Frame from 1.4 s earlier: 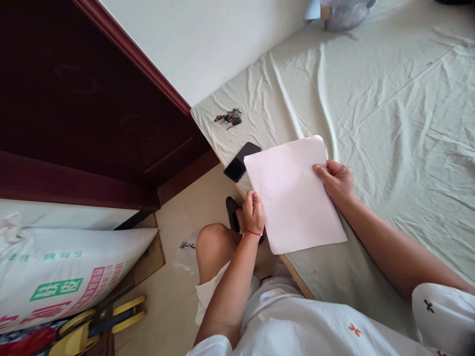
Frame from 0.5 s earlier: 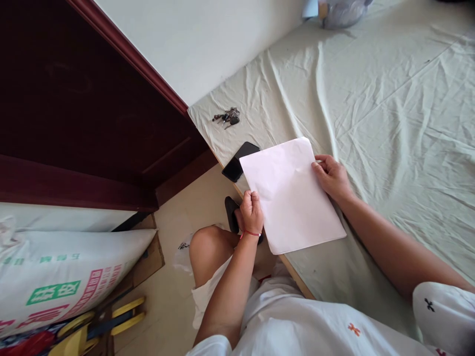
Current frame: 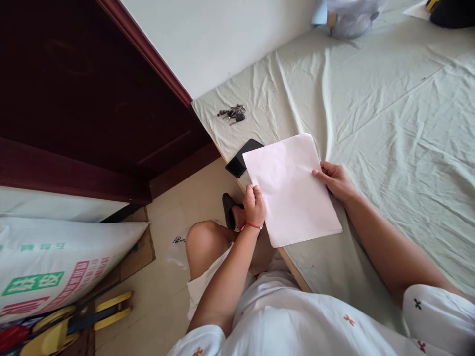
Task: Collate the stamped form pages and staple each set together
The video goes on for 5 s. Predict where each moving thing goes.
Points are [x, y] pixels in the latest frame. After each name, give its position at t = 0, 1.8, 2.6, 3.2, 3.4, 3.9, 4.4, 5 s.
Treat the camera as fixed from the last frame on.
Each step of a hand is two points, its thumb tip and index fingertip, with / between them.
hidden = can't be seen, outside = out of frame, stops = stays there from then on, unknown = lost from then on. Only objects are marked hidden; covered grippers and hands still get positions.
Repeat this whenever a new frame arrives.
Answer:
stack of stamped form pages: [292, 191] [300, 221] [302, 212] [305, 209] [306, 209] [310, 206] [304, 219] [297, 232]
left hand: [258, 185]/[259, 193] [282, 230]/[284, 227] [236, 337]/[228, 342] [218, 323]/[204, 336] [221, 324]/[208, 333] [224, 299]/[213, 307] [245, 232]/[254, 232] [273, 237]/[280, 232]
right hand: [313, 172]/[310, 173] [328, 222]/[339, 232] [334, 222]/[344, 233] [335, 221]/[347, 233] [336, 221]/[348, 234] [340, 220]/[352, 234] [335, 225]/[338, 230] [333, 233]/[330, 235]

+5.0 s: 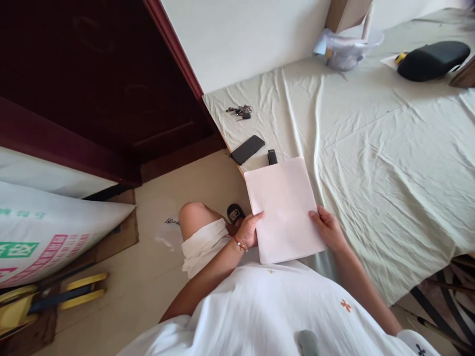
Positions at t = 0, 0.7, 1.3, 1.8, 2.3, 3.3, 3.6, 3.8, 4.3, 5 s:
stack of stamped form pages: [284, 211] [280, 212] [282, 213] [291, 212] [292, 211] [297, 212] [295, 211] [295, 211] [295, 213] [304, 213]
white sheet with blank back: hidden hidden [323, 207] [303, 213] [314, 211] [320, 210] hidden hidden hidden hidden
left hand: [266, 212]/[271, 211] [271, 207]/[273, 205] [274, 208]/[275, 204] [274, 209]/[273, 204] [267, 204]/[270, 203] [269, 204]/[271, 205] [268, 204]/[271, 207] [272, 207]/[274, 205] [271, 208]/[274, 205] [272, 208]/[267, 193]

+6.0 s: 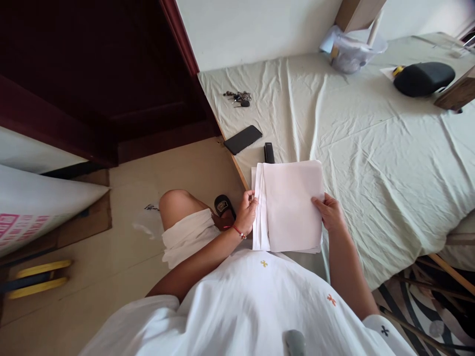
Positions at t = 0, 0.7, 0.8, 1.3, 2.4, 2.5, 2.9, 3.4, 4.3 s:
stack of stamped form pages: [288, 208] [286, 206] [287, 205] [287, 204] [288, 205] [287, 203] [286, 202] [286, 202] [278, 205]
left hand: [260, 197]/[257, 194] [259, 197]/[259, 201] [259, 197]/[259, 203] [258, 196]/[258, 201] [258, 196]/[258, 196] [257, 196]/[258, 197] stops
right hand: [312, 198]/[312, 195] [310, 196]/[310, 192] [310, 196]/[310, 193] [310, 194]/[312, 194] [310, 195]/[311, 192] [309, 194]/[309, 191] [308, 193]/[309, 190] [306, 193]/[307, 190] [346, 204]/[351, 201]

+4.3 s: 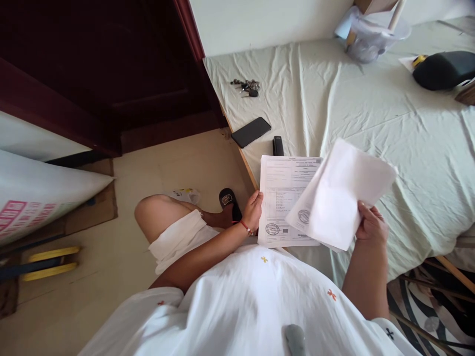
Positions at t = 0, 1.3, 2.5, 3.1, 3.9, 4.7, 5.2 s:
stack of stamped form pages: [286, 201] [293, 199] [289, 201] [293, 200] [295, 198] [330, 170] [301, 189]
left hand: [266, 190]/[268, 194] [265, 192]/[267, 195] [267, 192]/[268, 197] [265, 192]/[266, 199] [271, 195]/[272, 200] [295, 183]/[292, 168] [280, 183]/[282, 183]
right hand: [356, 203]/[362, 200] [315, 191]/[315, 189] [343, 199]/[347, 199] [312, 196]/[313, 200] [313, 196]/[318, 186] [327, 183]/[340, 164] [321, 190]/[319, 198]

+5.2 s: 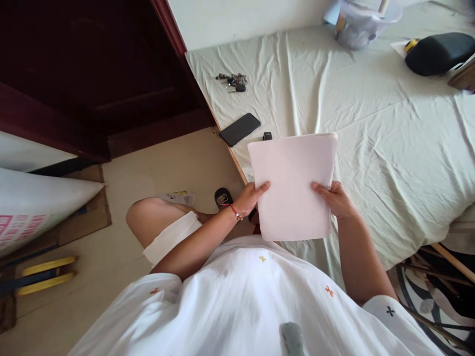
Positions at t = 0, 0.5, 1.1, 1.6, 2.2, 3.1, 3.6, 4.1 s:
stack of stamped form pages: [293, 187] [285, 194] [293, 208] [287, 204] [286, 189] [301, 200] stops
left hand: [270, 182]/[274, 181] [261, 174]/[264, 173] [279, 183]/[281, 183] [265, 178]/[272, 180] [261, 169]/[264, 169] [264, 172]/[265, 174] unknown
right hand: [313, 186]/[312, 195] [312, 188]/[306, 190] [276, 161]/[268, 163] [283, 161]/[279, 165] [308, 176]/[304, 181] [316, 184]/[312, 187] [312, 180]/[312, 184] [314, 181]/[315, 184]

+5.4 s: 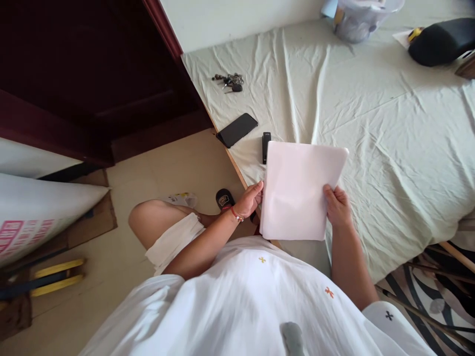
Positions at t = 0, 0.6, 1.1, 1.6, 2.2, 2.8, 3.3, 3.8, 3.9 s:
stack of stamped form pages: [299, 191] [290, 185] [285, 187] [286, 188] [284, 186] [283, 185] [286, 185] [288, 188] [280, 188]
white sheet with blank back: hidden hidden [365, 198] [346, 175] [296, 190] [305, 186] [328, 181] [357, 175] [329, 178]
left hand: [263, 182]/[273, 188] [263, 179]/[265, 184] [264, 179]/[268, 181] stops
right hand: [325, 187]/[320, 183] [315, 182]/[313, 188] [359, 186]/[356, 182] [338, 183]/[338, 187] [317, 185]/[321, 184] [323, 184]/[322, 182] [363, 188]/[355, 187] [346, 184]/[346, 184] [337, 183]/[340, 183]

